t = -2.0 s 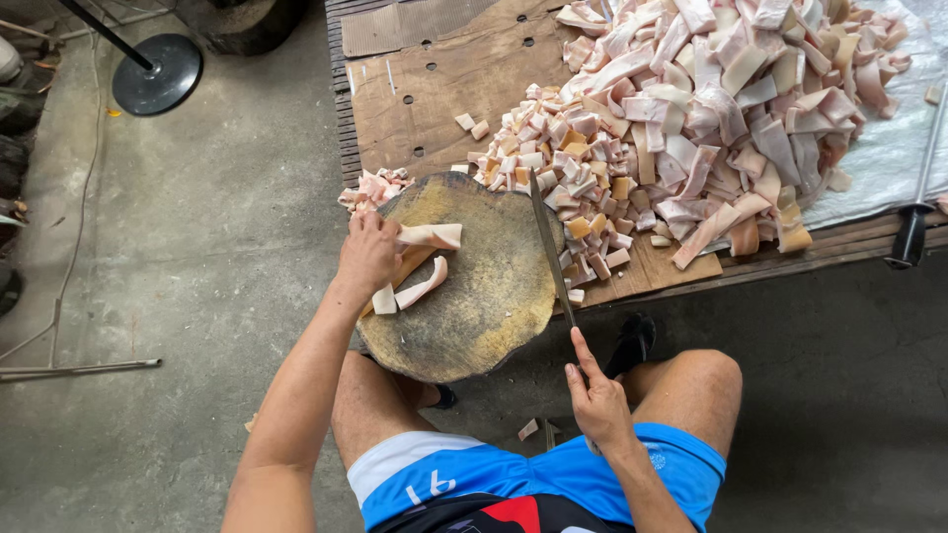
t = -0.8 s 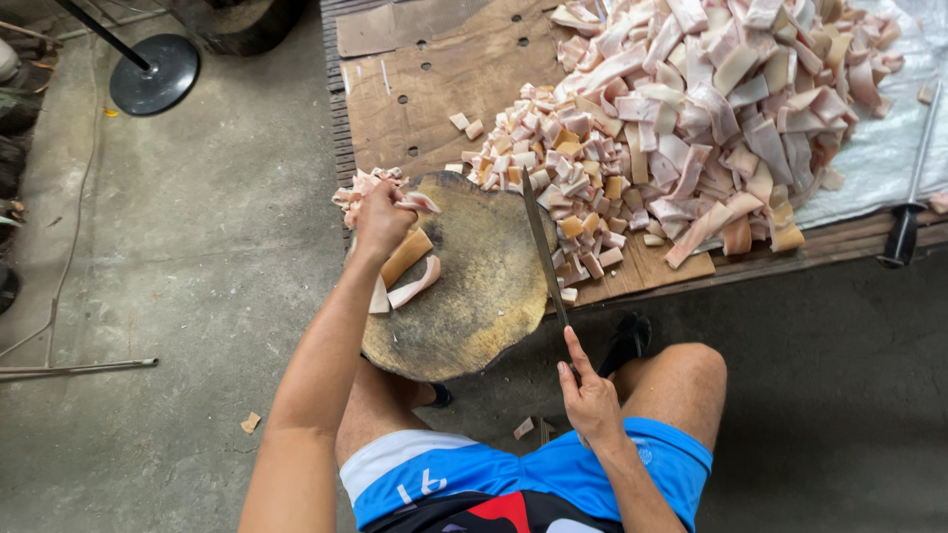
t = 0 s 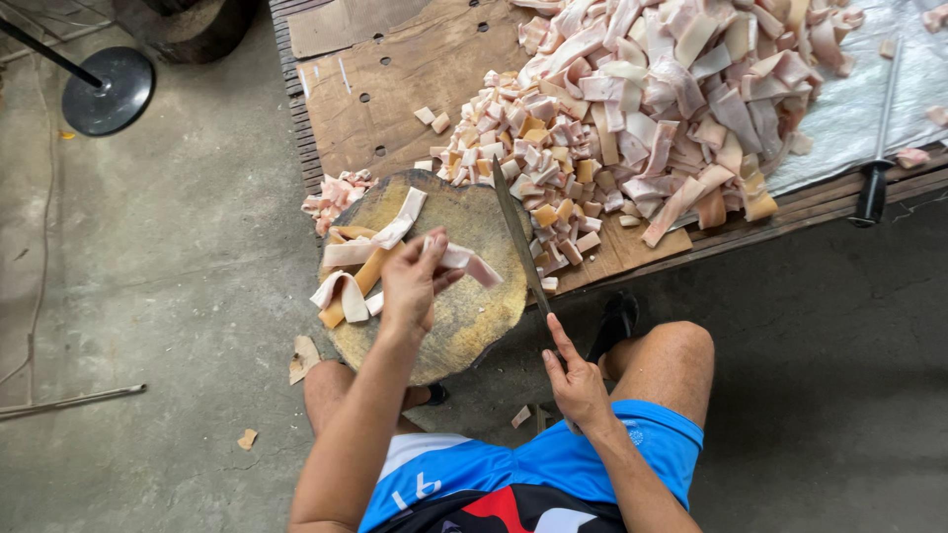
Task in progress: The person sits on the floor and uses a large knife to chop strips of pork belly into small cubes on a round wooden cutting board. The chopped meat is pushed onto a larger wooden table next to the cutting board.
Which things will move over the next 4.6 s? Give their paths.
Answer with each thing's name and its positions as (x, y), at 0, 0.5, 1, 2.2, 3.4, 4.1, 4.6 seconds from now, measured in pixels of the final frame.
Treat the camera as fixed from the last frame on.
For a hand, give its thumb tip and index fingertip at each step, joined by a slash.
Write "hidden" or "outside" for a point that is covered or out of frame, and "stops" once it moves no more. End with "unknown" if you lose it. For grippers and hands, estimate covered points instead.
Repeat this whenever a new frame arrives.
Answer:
large knife: (521, 244) (479, 277) (472, 282) (468, 288) (601, 234) (507, 280) (491, 241)
long pale pork strip: (401, 218) (401, 218) (401, 218) (401, 218) (401, 218) (412, 216) (457, 268)
pink pork strip: (462, 259) (461, 289) (453, 292) (459, 290) hidden hidden hidden
left hand: (437, 244)/(444, 237) (432, 299)/(434, 291) (422, 305)/(423, 294) (437, 298)/(436, 293) (512, 176)/(497, 157) (411, 229)/(408, 218) (437, 277)/(433, 269)
right hand: (546, 355)/(555, 314) (516, 390)/(515, 346) (515, 403)/(514, 358) (505, 405)/(505, 357) (604, 377)/(622, 332) (560, 370)/(557, 332) (541, 347)/(544, 307)

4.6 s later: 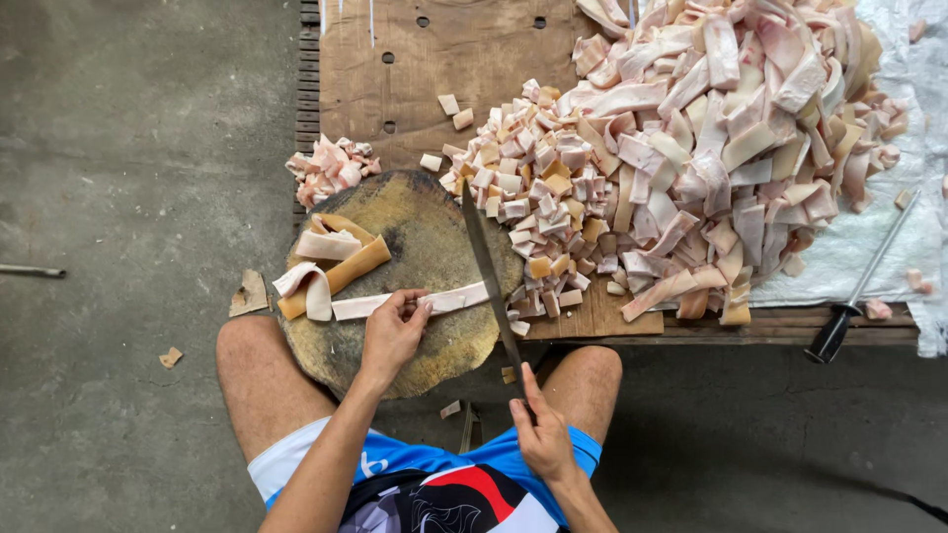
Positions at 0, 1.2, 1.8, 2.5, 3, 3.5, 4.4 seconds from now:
large knife: (492, 281) (487, 266) (491, 306) (477, 296) (466, 302) (465, 309) (529, 337)
long pale pork strip: (450, 301) (450, 308) (436, 325) (427, 322) (421, 328) (423, 319) hidden
pinkish white pork strip: (363, 306) (363, 306) (363, 306) (363, 306) (363, 306) (363, 306) (432, 312)
left hand: (428, 307)/(425, 295) (423, 314)/(419, 302) (419, 324)/(418, 314) (413, 322)/(404, 308) (415, 322)/(408, 312) (444, 328)/(421, 300) (430, 335)/(421, 308)
right hand: (516, 404)/(528, 364) (517, 415)/(527, 371) (522, 442)/(531, 396) (514, 449)/(522, 409) (497, 438)/(505, 395) (499, 436)/(504, 391) (536, 460)/(552, 418)

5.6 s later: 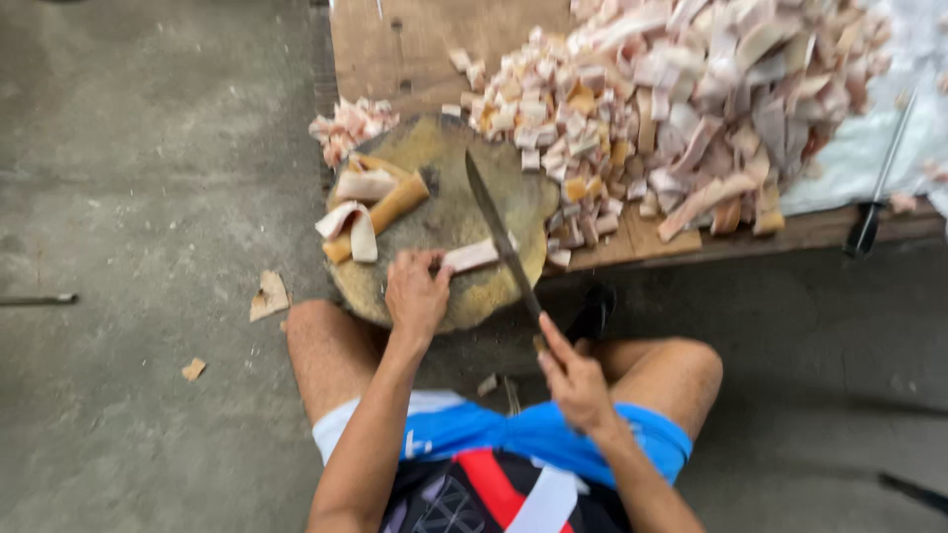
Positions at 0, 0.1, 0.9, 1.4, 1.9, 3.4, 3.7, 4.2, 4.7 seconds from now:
large knife: (504, 241) (513, 235) (515, 207) (565, 221) (609, 243) (506, 244) (564, 179) (546, 168) (530, 207)
pinkish white pork strip: (476, 255) (475, 261) (479, 251) (503, 247) hidden hidden hidden hidden hidden
long orange-skinned pork strip: (381, 213) (381, 213) (381, 213) (381, 213) (381, 213) (456, 264) (457, 263) (460, 251) (459, 268)
left hand: (449, 270)/(440, 258) (449, 267)/(440, 255) (458, 264)/(449, 242) (518, 267)/(480, 225) (550, 71)/(540, 65) (424, 272)/(413, 254) (418, 270)/(411, 250) (424, 268)/(426, 255) (425, 272)/(430, 259)
right hand: (543, 360)/(546, 317) (554, 370)/(556, 323) (545, 386)/(565, 349) (579, 378)/(595, 331) (604, 377)/(621, 334) (540, 359)/(544, 317) (572, 379)/(605, 346) (577, 368)/(599, 325) (558, 365)/(569, 316)

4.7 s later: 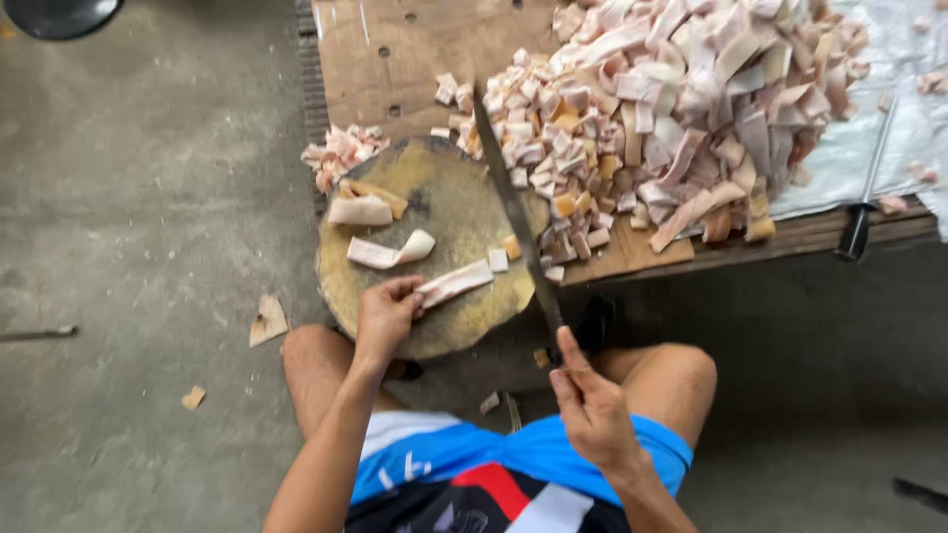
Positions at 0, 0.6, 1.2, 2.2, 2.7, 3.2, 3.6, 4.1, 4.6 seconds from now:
large knife: (518, 222) (512, 197) (511, 190) (466, 279) (599, 204) (512, 277) (518, 265) (475, 251) (477, 237)
curled white pork strip: (391, 253) (391, 253) (391, 253) (391, 253) (391, 253) (437, 253) (462, 276) (444, 268) (458, 273)
left hand: (419, 288)/(423, 275) (433, 282)/(432, 267) (441, 277)/(439, 267) (437, 289)/(422, 274) (530, 153)/(508, 123) (435, 264)/(444, 256) (437, 298)/(445, 292) (414, 284)/(414, 269) (431, 286)/(434, 274)
right hand: (554, 379)/(562, 329) (554, 364)/(561, 317) (553, 370)/(564, 325) (510, 397)/(511, 354) (594, 377)/(616, 331) (544, 391)/(550, 349) (550, 394)/(556, 349) (519, 367)/(519, 321) (527, 372)/(530, 333)

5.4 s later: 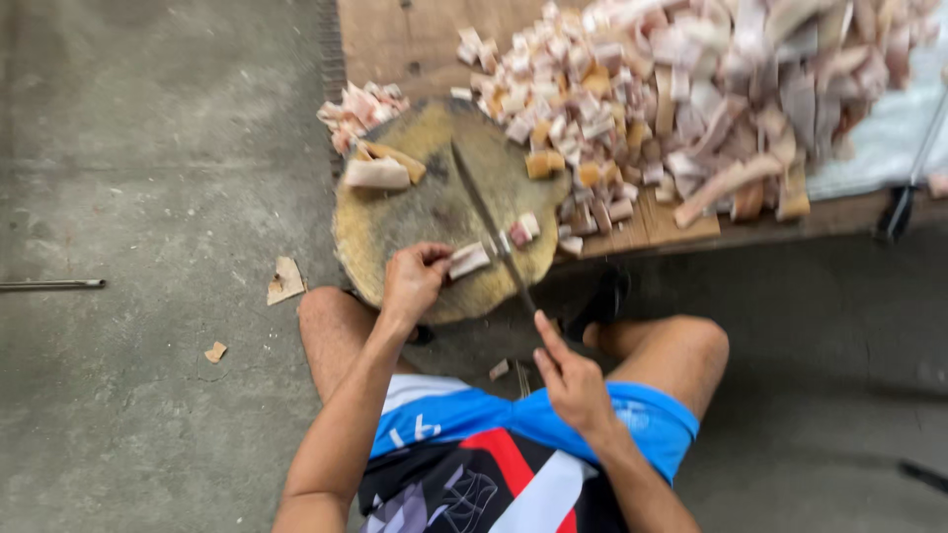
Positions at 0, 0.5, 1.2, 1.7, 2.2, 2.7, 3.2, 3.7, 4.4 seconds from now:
large knife: (495, 237) (477, 265) (495, 250) (641, 236) (534, 271) (527, 264) (516, 247) (520, 187) (498, 215)
short pale pork strip: (376, 173) (376, 173) (376, 173) (376, 173) (391, 202) (412, 195) (470, 256) (467, 252) (476, 257)
left hand: (447, 273)/(447, 262) (446, 264)/(446, 254) (470, 286)/(441, 252) (540, 121)/(530, 100) (406, 224)/(407, 210) (403, 197)/(394, 177) (446, 262)/(442, 244) (444, 255)/(433, 258) (456, 265)/(452, 261)
right hand: (538, 355)/(543, 313) (518, 380)/(520, 336) (540, 381)/(544, 337) (622, 384)/(646, 341) (556, 385)/(563, 342) (558, 379)/(563, 335) (547, 373)/(551, 330) (556, 400)/(584, 371) (541, 389)/(553, 353)

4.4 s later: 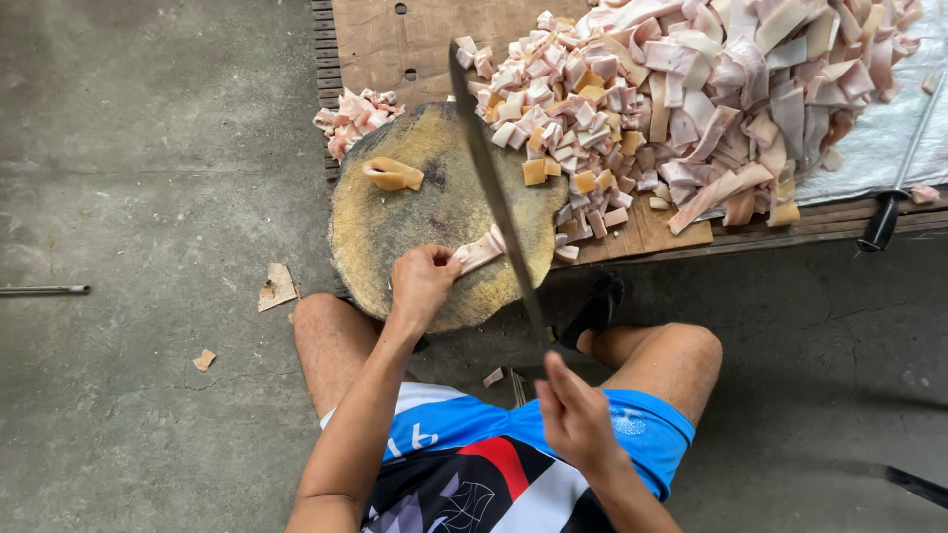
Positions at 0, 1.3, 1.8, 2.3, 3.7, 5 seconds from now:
large knife: (501, 210) (482, 246) (601, 202) (530, 257) (526, 193) (482, 235)
short pale pork strip: (477, 252) (478, 249) (513, 230) hidden hidden hidden
thin orange-skinned pork strip: (393, 173) (393, 173) (393, 173) (413, 173) (457, 273) (453, 274)
left hand: (455, 260)/(452, 255) (424, 256)/(428, 254) (527, 240)/(494, 214) (424, 172)/(390, 142) (417, 289)/(419, 273) (426, 286)/(425, 274)
right hand: (541, 386)/(555, 352) (517, 381)/(521, 335) (597, 377)/(619, 331) (564, 394)/(569, 349) (557, 402)/(579, 358) (525, 385)/(533, 350)

